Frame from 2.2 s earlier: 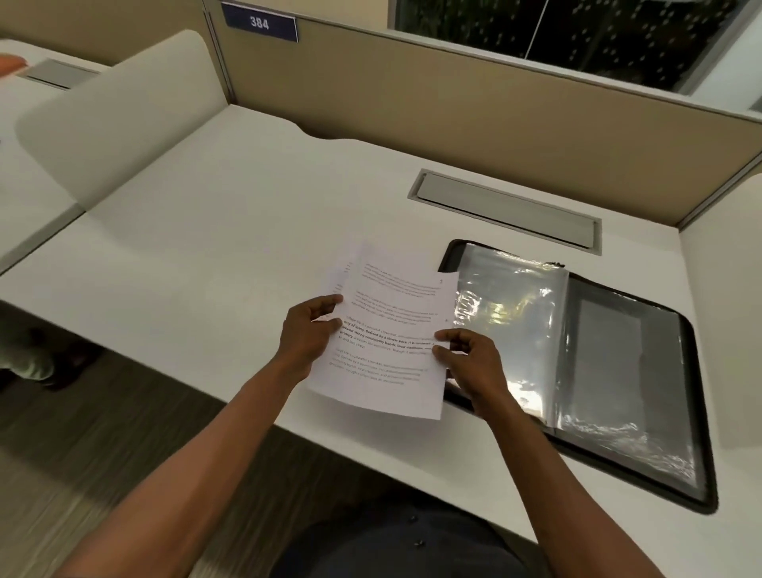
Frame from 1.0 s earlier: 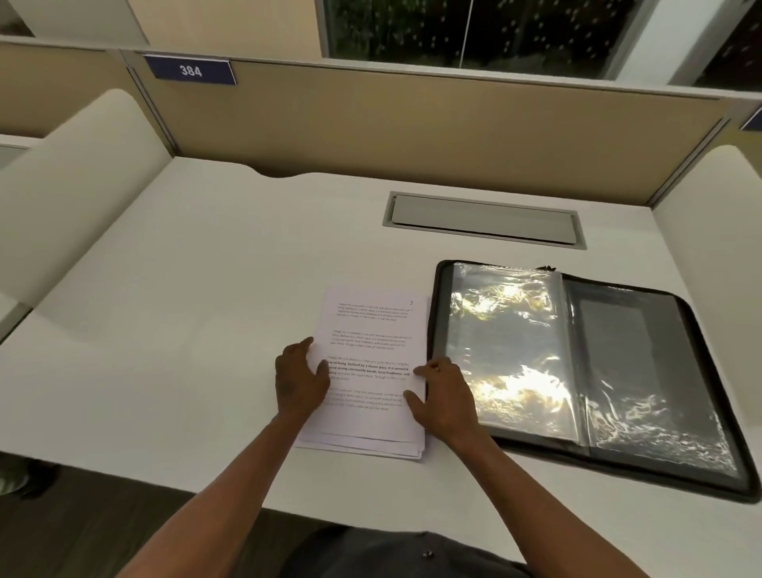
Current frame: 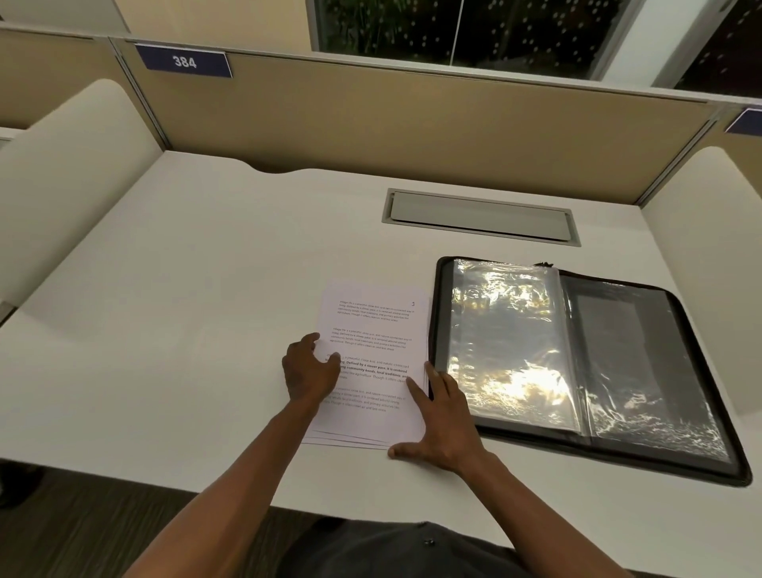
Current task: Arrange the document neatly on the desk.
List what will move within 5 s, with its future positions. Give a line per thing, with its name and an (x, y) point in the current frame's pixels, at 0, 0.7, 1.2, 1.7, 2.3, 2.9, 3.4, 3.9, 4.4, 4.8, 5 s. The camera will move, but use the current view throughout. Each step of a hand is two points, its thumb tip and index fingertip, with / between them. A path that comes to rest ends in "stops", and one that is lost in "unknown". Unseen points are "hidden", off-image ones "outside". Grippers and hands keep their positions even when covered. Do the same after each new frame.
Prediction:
stack of printed papers: (370, 369) (373, 362) (375, 356) (369, 356) (369, 353) (385, 361) (429, 356) stops
printed paper sheet: (373, 364) (366, 359) (364, 359) (369, 359) (368, 359) (364, 358) (355, 355) (355, 340) (272, 292) (190, 246) (172, 233)
left hand: (337, 354)/(318, 335) (330, 375)/(316, 346) (326, 364)/(312, 335) (336, 358)/(312, 334) (329, 361)/(311, 336) (320, 350)/(310, 327) (311, 339)/(307, 336) (301, 320)/(300, 321) (210, 286)/(206, 283) (137, 233)/(133, 225) (130, 218)/(133, 209)
right hand: (388, 448)/(413, 371) (380, 435)/(406, 380) (385, 382)/(418, 341) (385, 370)/(411, 327) (384, 380)/(406, 345) (377, 378)/(404, 342) (375, 375)/(408, 339) (385, 344)/(421, 322) (321, 289)/(323, 284) (235, 245)/(236, 241) (208, 230)/(211, 228)

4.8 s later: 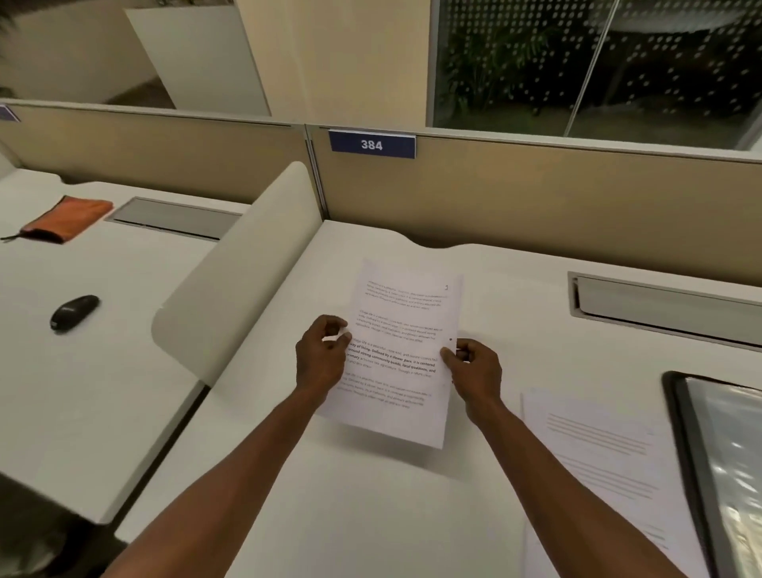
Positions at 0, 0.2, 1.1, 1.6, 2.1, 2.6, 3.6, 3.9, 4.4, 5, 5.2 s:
printed paper sheet: (396, 350) (363, 326) (332, 286) (326, 282) stops
printed paper sheet: (612, 489) (612, 489) (612, 489) (612, 489) (612, 489) (612, 489) (612, 489) (612, 489) (572, 513) (513, 432) (479, 396)
left hand: (348, 335)/(346, 327) (324, 307)/(327, 297) (315, 288)/(305, 280) (309, 281)/(306, 277) (302, 277)/(302, 275) (313, 283)/(310, 272) (450, 413)/(453, 391) (536, 482)/(526, 451) (529, 478)/(516, 425) (469, 409)/(467, 382) (424, 374)/(419, 348)
right hand: (444, 352)/(447, 349) (400, 325)/(405, 323) (347, 304)/(357, 294) (335, 306)/(352, 291) (332, 307)/(348, 292) (331, 307)/(349, 292) (557, 475)/(587, 464) (596, 509)/(651, 502) (594, 519)/(640, 510) (574, 429)/(603, 419) (528, 392)/(540, 383)

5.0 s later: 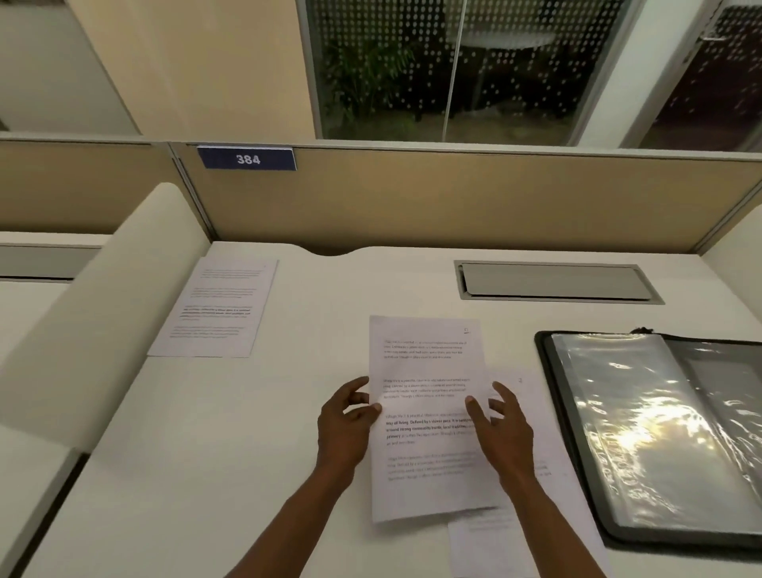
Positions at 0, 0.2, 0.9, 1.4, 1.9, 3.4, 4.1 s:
printed paper sheet: (431, 415) (389, 388) (319, 330) (304, 319) (312, 304) (314, 296) (310, 298)
left hand: (376, 406)/(371, 380) (329, 382)/(321, 358) (272, 325)/(260, 316) (268, 340)/(254, 324) (264, 327)/(250, 313) (265, 319)/(253, 303) (391, 434)/(391, 414)
right hand: (468, 401)/(490, 385) (427, 377)/(437, 366) (350, 321)/(356, 319) (303, 355)/(322, 336) (303, 337)/(324, 324) (303, 320)/(324, 305) (476, 453)/(506, 426)

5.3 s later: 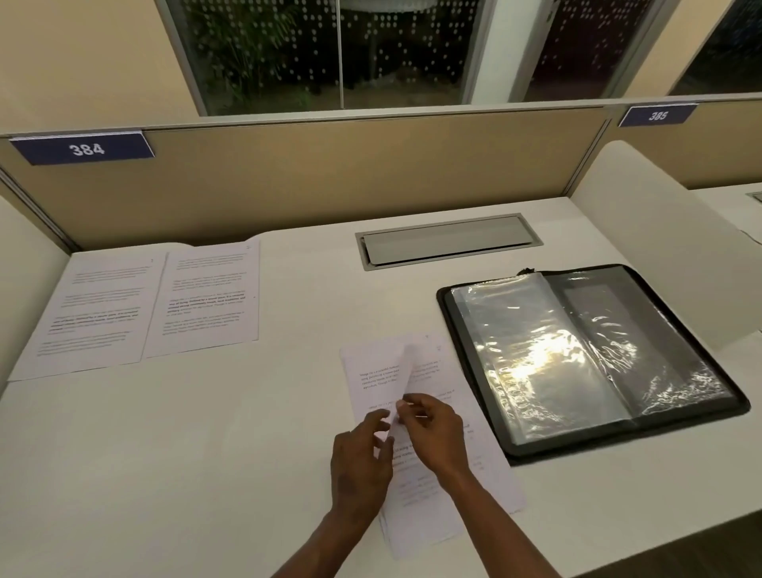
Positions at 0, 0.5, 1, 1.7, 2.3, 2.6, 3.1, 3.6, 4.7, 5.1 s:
left hand: (393, 432)/(388, 409) (405, 438)/(383, 409) (369, 429)/(363, 414) (384, 425)/(366, 406) (389, 424)/(352, 390) (394, 433)/(379, 406) (367, 414)/(357, 402) (388, 412)/(365, 395) (352, 396)/(370, 396) (372, 418)/(367, 395)
right hand: (399, 406)/(400, 403) (397, 404)/(400, 420) (427, 414)/(435, 406) (386, 413)/(397, 399) (389, 424)/(393, 410) (381, 402)/(394, 395) (400, 414)/(407, 420) (406, 413)/(419, 400) (463, 383)/(466, 370) (462, 364)/(461, 354)

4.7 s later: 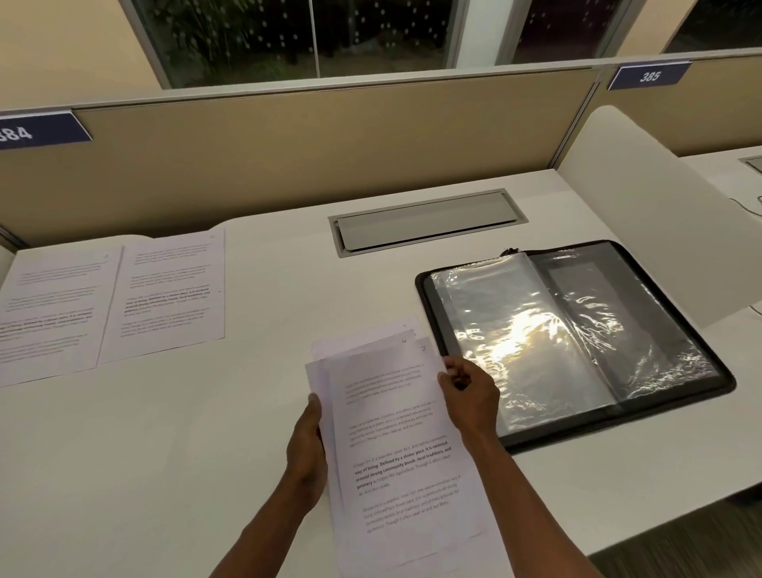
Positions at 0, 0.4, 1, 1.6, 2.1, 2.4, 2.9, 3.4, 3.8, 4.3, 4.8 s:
printed paper sheet: hidden hidden hidden hidden hidden hidden hidden (375, 344) (373, 329) (379, 314) (346, 281)
left hand: (322, 398)/(342, 395) (345, 418)/(340, 393) (336, 420)/(344, 398) (325, 362)/(328, 339) (313, 360)/(324, 338) (324, 349)/(332, 344) (313, 327)/(313, 333) (327, 350)/(329, 341) (322, 331)/(330, 337) (326, 311)/(331, 314) (287, 237)/(290, 243)
right hand: (441, 377)/(444, 362) (439, 357)/(438, 347) (423, 363)/(429, 348) (435, 376)/(434, 370) (435, 375)/(434, 368) (432, 369)/(435, 347) (433, 373)/(433, 358) (432, 376)/(430, 367) (435, 371)/(433, 355) (435, 366)/(437, 348) (432, 364)/(442, 338)

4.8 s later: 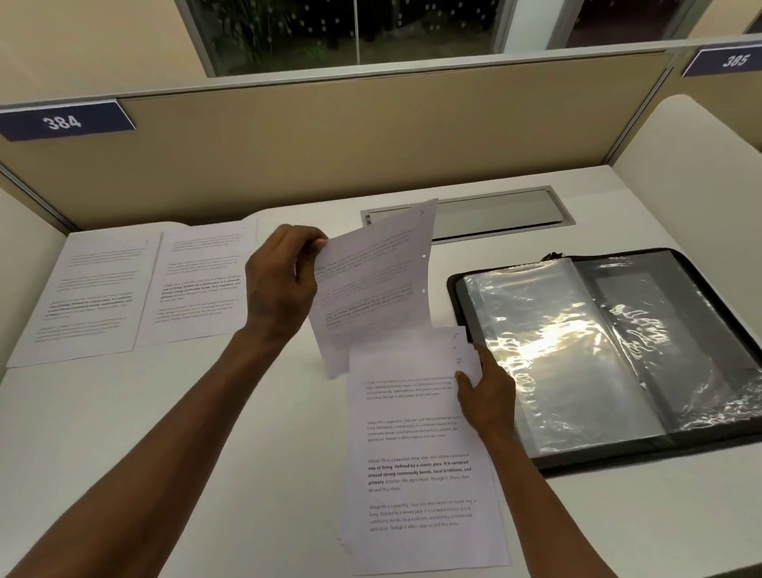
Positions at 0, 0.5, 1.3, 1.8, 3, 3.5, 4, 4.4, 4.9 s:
stack of printed papers: (419, 450) (414, 410) (414, 410) (414, 410) (414, 410) (414, 410) (414, 410) (414, 410) (420, 443)
printed paper sheet: (374, 286) (380, 265) (339, 275) (313, 276) (305, 266) stops
left hand: (315, 238)/(317, 243) (288, 226)/(301, 229) (281, 293)/(269, 284) (270, 284)/(239, 267) (270, 306)/(245, 281) (269, 307)/(247, 282) (260, 305)/(246, 286) (325, 403)/(321, 386) (364, 444)/(350, 417)
right hand: (460, 374)/(472, 347) (403, 306)/(450, 254) (359, 264)/(362, 257) (333, 256)/(340, 254) (302, 299)/(315, 277) (303, 297)/(318, 274) (333, 290)/(340, 279) (435, 407)/(456, 375) (442, 424)/(467, 391)

